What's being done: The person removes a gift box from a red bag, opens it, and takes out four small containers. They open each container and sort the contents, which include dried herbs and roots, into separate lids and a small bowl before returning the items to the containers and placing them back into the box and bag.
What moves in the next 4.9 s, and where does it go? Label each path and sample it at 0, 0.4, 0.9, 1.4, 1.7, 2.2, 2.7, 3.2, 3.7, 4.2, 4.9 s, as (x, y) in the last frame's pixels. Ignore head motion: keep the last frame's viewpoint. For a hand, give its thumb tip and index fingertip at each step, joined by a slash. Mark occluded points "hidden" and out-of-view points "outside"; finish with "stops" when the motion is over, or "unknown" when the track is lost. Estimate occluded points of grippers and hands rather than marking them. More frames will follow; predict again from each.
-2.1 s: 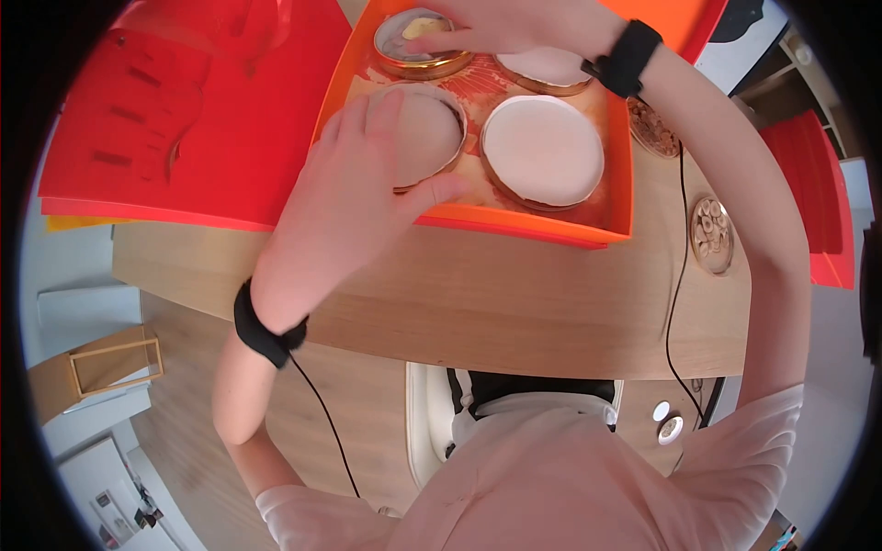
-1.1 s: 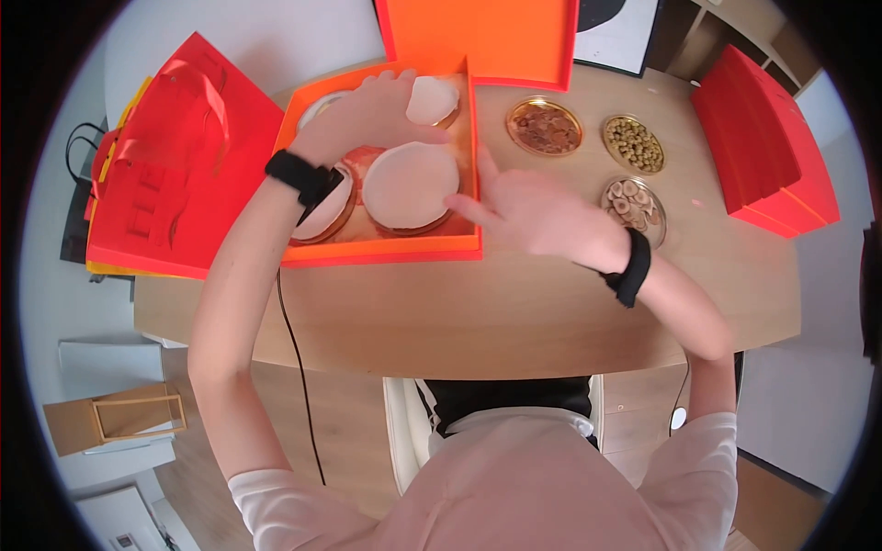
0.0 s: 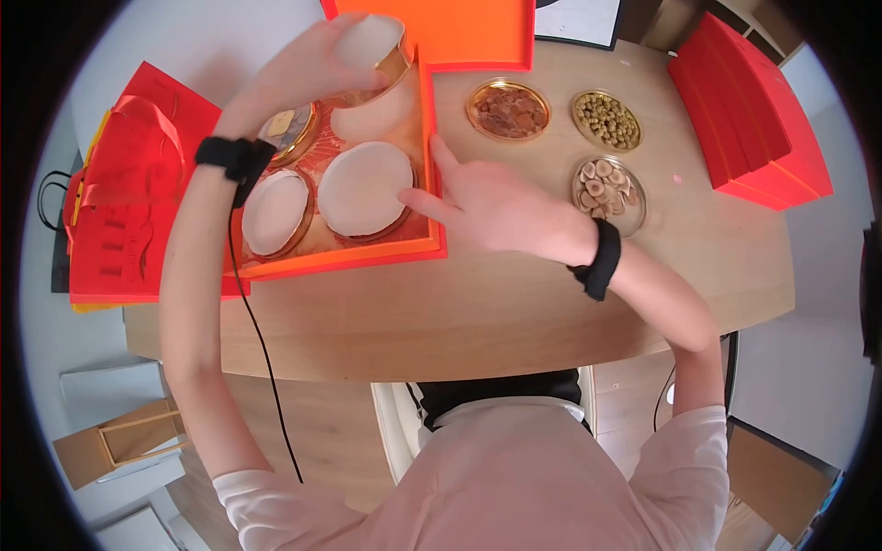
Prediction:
round container with white paper liner: (365, 55) (506, 233) (522, 276) (536, 277) (534, 279) (544, 297) stops
gold lid of green dried herb balls: (606, 121) (606, 121) (606, 121) (604, 111) (595, 115) (518, 189) stops
left hand: (374, 78)/(366, 17) (490, 290)/(532, 173) (519, 323)/(547, 239) (544, 335)/(550, 232) (525, 323)/(516, 233) (535, 333)/(532, 263) (506, 225)/(512, 201) (510, 210)/(510, 206) (512, 214)/(511, 208) (512, 217)/(514, 212) (545, 297)/(543, 285)
right hand: (416, 198)/(449, 159) (625, 86)/(640, 93) (634, 105)/(643, 126) (635, 112)/(643, 118) (635, 114)/(646, 121) (566, 168)/(577, 171) (569, 167)/(577, 160) (543, 190)/(538, 173) (537, 199)/(540, 190) (538, 196)/(542, 193) (543, 207)/(536, 196)

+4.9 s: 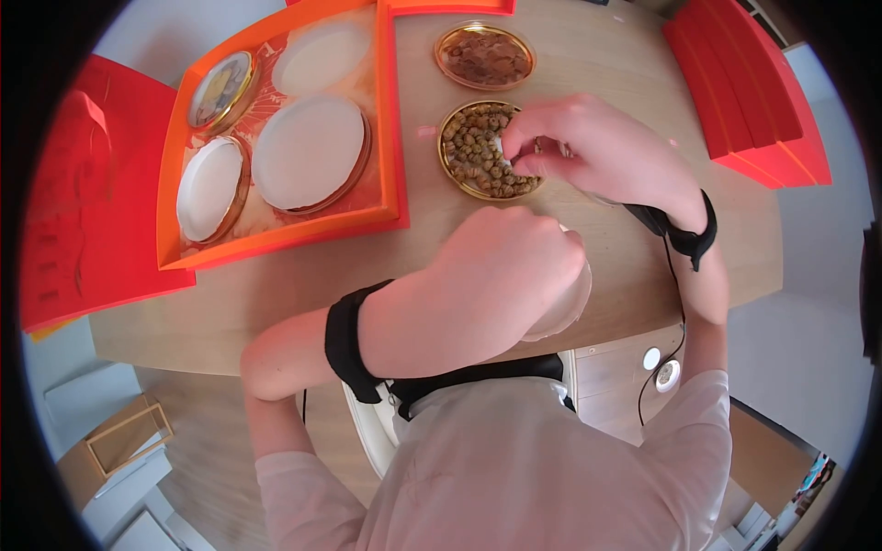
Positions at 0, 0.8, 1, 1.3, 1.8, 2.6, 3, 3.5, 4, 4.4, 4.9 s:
left hand: (531, 278)/(529, 264) (503, 211)/(488, 200) (499, 203)/(487, 191) (509, 194)/(512, 175) (489, 161)/(486, 155) (497, 179)/(502, 175) (502, 178)/(505, 169) (502, 174)/(505, 160) (488, 184)/(486, 186) (497, 181)/(497, 182) (500, 178)/(504, 170)
right hand: (529, 166)/(520, 152) (534, 142)/(527, 120) (535, 139)/(530, 116) (536, 140)/(533, 114) (533, 138)/(531, 117) (532, 137)/(534, 123) (535, 132)/(534, 120) stops

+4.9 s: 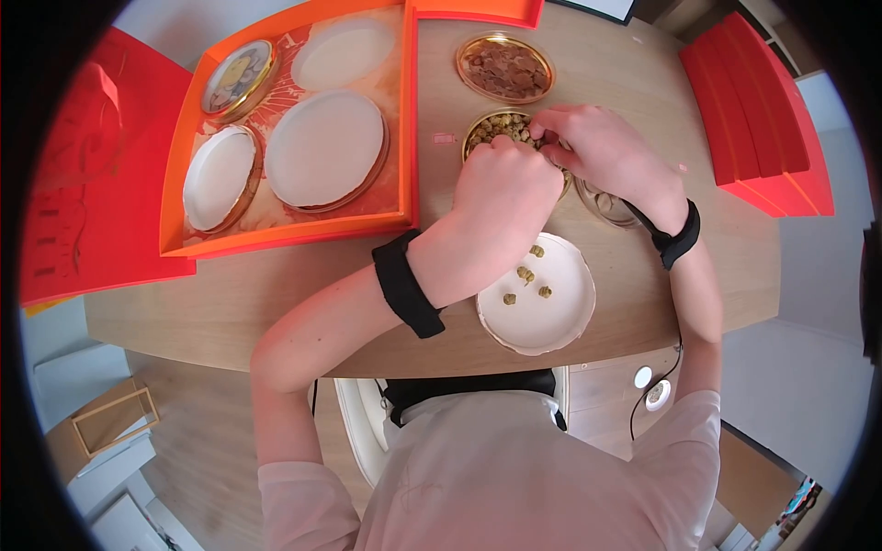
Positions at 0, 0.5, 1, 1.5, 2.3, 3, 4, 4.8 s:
round container with white paper liner: (535, 292) (535, 292) (538, 294) (534, 273) (542, 268) stops
left hand: (512, 192)/(516, 184) (542, 275)/(546, 261) (504, 253)/(498, 257) (500, 232)/(497, 230) (501, 192)/(503, 183) (508, 191)/(514, 181) (505, 194)/(520, 171) (514, 196)/(521, 182)
right hand: (550, 145)/(543, 134) (556, 149)/(547, 134) (573, 245)/(559, 233) (566, 220)/(559, 199) (552, 157)/(546, 136) (552, 152)/(548, 136) (552, 163)/(544, 144) (546, 152)/(547, 144)

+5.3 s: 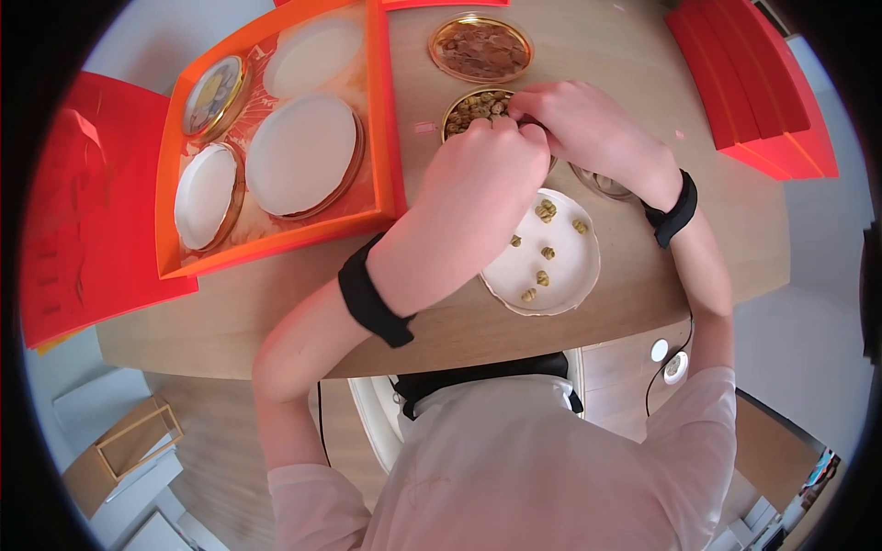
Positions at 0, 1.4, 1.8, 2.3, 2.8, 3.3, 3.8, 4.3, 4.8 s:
left hand: (502, 172)/(512, 155) (491, 191)/(495, 173) (476, 183)/(485, 164) (484, 182)/(492, 156) (485, 182)/(500, 155) (487, 186)/(498, 164) (498, 172)/(498, 162) (492, 177)/(506, 155) (538, 236)/(563, 211)
right hand: (529, 125)/(536, 123) (529, 126)/(536, 113) (550, 144)/(536, 118) (544, 139)/(536, 125) (536, 146)/(528, 124) (532, 139)/(531, 128) (536, 130)/(534, 121) (536, 128)/(534, 118) (530, 126)/(529, 115)

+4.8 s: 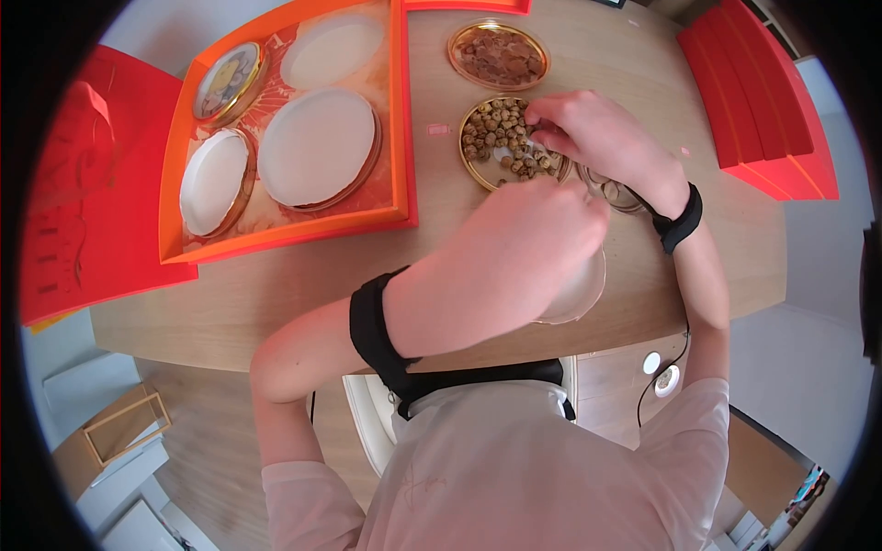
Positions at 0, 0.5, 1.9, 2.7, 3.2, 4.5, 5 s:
left hand: (548, 243)/(573, 221) (518, 187)/(527, 169) (538, 188)/(503, 161) (511, 186)/(505, 164) (495, 176)/(500, 160) (502, 178)/(509, 167) (507, 176)/(520, 167)
right hand: (543, 135)/(542, 124) (540, 135)/(541, 122) (567, 154)/(560, 133) (548, 169)/(538, 128) (541, 153)/(546, 137) (542, 147)/(549, 140) (547, 147)/(549, 134)

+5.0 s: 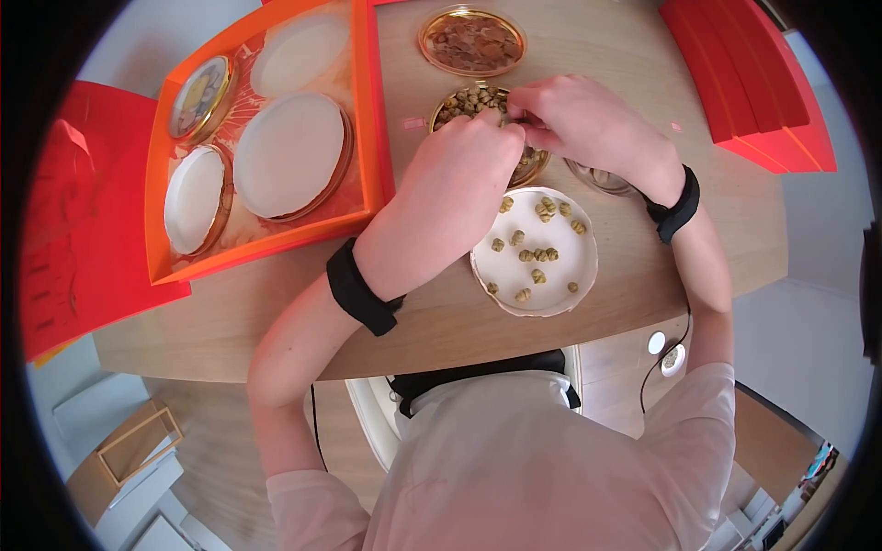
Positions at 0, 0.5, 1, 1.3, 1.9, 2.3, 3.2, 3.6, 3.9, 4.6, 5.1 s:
left hand: (486, 166)/(500, 154) (542, 296)/(560, 283) (494, 193)/(506, 172) (471, 169)/(469, 149) (467, 161)/(466, 148) (480, 164)/(479, 155) (541, 239)/(555, 221) (495, 177)/(495, 157) (480, 172)/(478, 155) stops
right hand: (528, 131)/(529, 117) (527, 120)/(530, 113) (532, 121)/(537, 117) (538, 124)/(538, 121) (539, 149)/(527, 126) (530, 133)/(524, 116) (525, 124)/(525, 112) (524, 126)/(525, 114) (543, 131)/(535, 118) stops

